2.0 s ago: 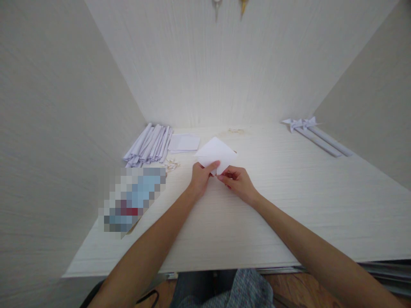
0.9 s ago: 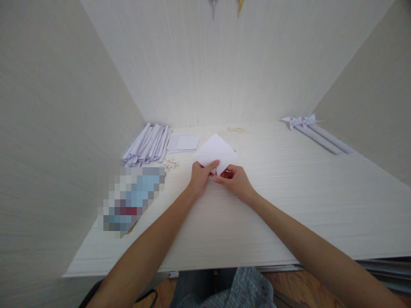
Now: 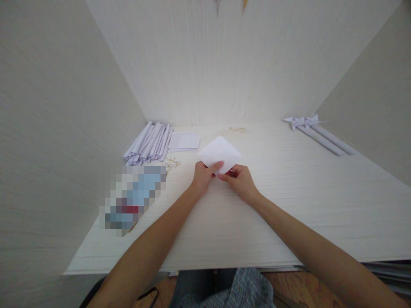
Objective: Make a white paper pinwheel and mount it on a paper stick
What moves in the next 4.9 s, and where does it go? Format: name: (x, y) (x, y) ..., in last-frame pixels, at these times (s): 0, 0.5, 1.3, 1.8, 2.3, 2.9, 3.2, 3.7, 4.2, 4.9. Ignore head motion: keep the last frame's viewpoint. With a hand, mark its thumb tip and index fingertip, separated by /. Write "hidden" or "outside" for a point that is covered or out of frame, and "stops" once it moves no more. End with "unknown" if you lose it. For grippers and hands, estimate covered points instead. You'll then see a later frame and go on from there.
left hand: (225, 162)/(220, 165) (227, 163)/(222, 164) (229, 164)/(223, 164) (219, 157)/(215, 160) (224, 162)/(221, 159) (221, 160)/(218, 160) (222, 160)/(217, 157) (221, 159)/(217, 157) (219, 158)/(215, 156) (224, 161)/(220, 158)
right hand: (217, 175)/(223, 178) (217, 172)/(220, 177) (219, 171)/(222, 172) (225, 165)/(227, 167) (227, 163)/(231, 171) (222, 168)/(222, 176) (220, 171)/(222, 176) (218, 175)/(221, 177) (218, 176)/(220, 177) (217, 172)/(223, 177)

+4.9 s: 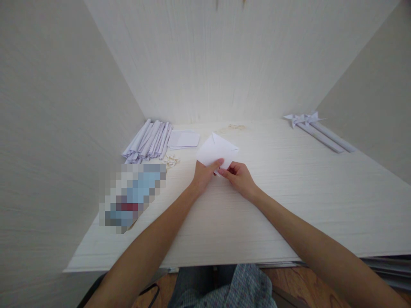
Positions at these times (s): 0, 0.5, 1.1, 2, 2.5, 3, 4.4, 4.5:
left hand: (224, 159)/(219, 155) (222, 158)/(218, 156) (214, 153)/(210, 152) (212, 152)/(210, 151) (217, 155)/(216, 153) (223, 159)/(221, 159) (222, 160)/(219, 158) (221, 159)/(217, 156)
right hand: (217, 170)/(223, 175) (216, 169)/(220, 172) (219, 165)/(225, 170) (221, 168)/(226, 169) (221, 168)/(220, 167) (226, 161)/(226, 165) (227, 160)/(236, 156) (227, 162)/(242, 152)

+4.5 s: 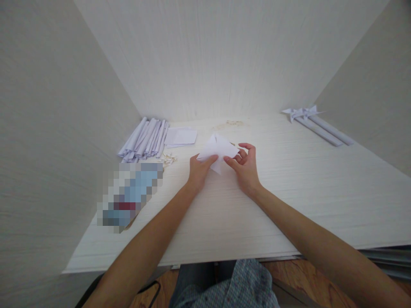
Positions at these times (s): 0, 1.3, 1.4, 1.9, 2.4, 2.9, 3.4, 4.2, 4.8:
white paper pinwheel sheet: (218, 152) (222, 161) (222, 161) (221, 160) (222, 161) (221, 162) (217, 154) (218, 152) (221, 153)
left hand: (218, 156)/(215, 153) (222, 160)/(222, 159) (221, 160)/(221, 160) (220, 159)/(219, 160) (220, 159)/(220, 161) (221, 163)/(220, 159) (216, 155)/(213, 153) (219, 155)/(217, 155) (220, 157)/(219, 156)
right hand: (225, 158)/(240, 148) (222, 161)/(223, 161) (223, 161)/(222, 160) (222, 161)/(222, 160) (223, 162)/(221, 160) (222, 164)/(221, 163) (233, 160)/(237, 154) (224, 157)/(223, 161) (223, 156)/(225, 161)

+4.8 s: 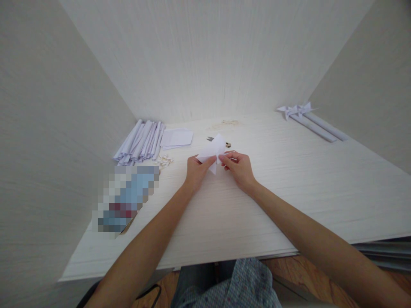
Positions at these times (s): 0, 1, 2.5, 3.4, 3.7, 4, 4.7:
right hand: (219, 156)/(221, 161) (220, 157)/(232, 148) (220, 160)/(220, 156) (220, 160)/(221, 156) (219, 160)/(219, 156) stops

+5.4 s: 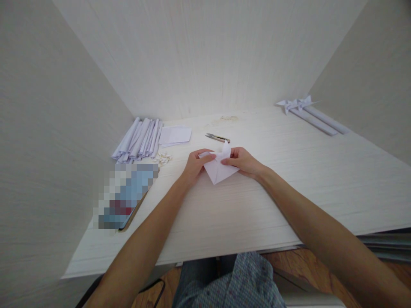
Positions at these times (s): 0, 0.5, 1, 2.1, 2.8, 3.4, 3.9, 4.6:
white paper pinwheel sheet: (218, 163) (220, 158) (220, 160) (215, 154) (216, 154) (216, 155) (214, 153) (218, 156)
left hand: (218, 157)/(216, 155) (219, 158)/(213, 157) (221, 161)/(214, 152) (214, 155)/(206, 148) (216, 156)/(208, 149) (216, 157)/(209, 146) (213, 153)/(205, 143) (218, 155)/(212, 151)
right hand: (220, 164)/(219, 160) (220, 158)/(225, 151) (220, 160)/(224, 148) (217, 157)/(219, 158) (217, 156)/(222, 160) (216, 157)/(221, 159) (215, 157)/(228, 144) (218, 155)/(229, 144)

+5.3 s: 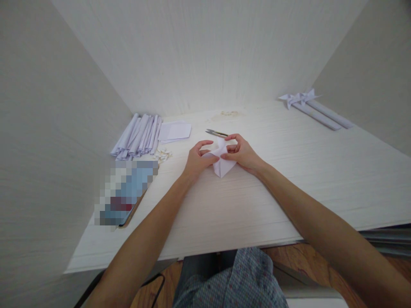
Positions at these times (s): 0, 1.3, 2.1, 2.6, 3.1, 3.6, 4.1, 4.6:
white paper pinwheel sheet: (221, 157) (215, 149) (216, 149) (216, 149) (216, 149) (217, 148) stops
right hand: (221, 157)/(226, 141) (216, 154)/(220, 157) (217, 152)/(220, 158) (216, 152)/(220, 159) (216, 152)/(220, 158) (218, 151)/(225, 141) (219, 154)/(226, 138) (219, 150)/(227, 138)

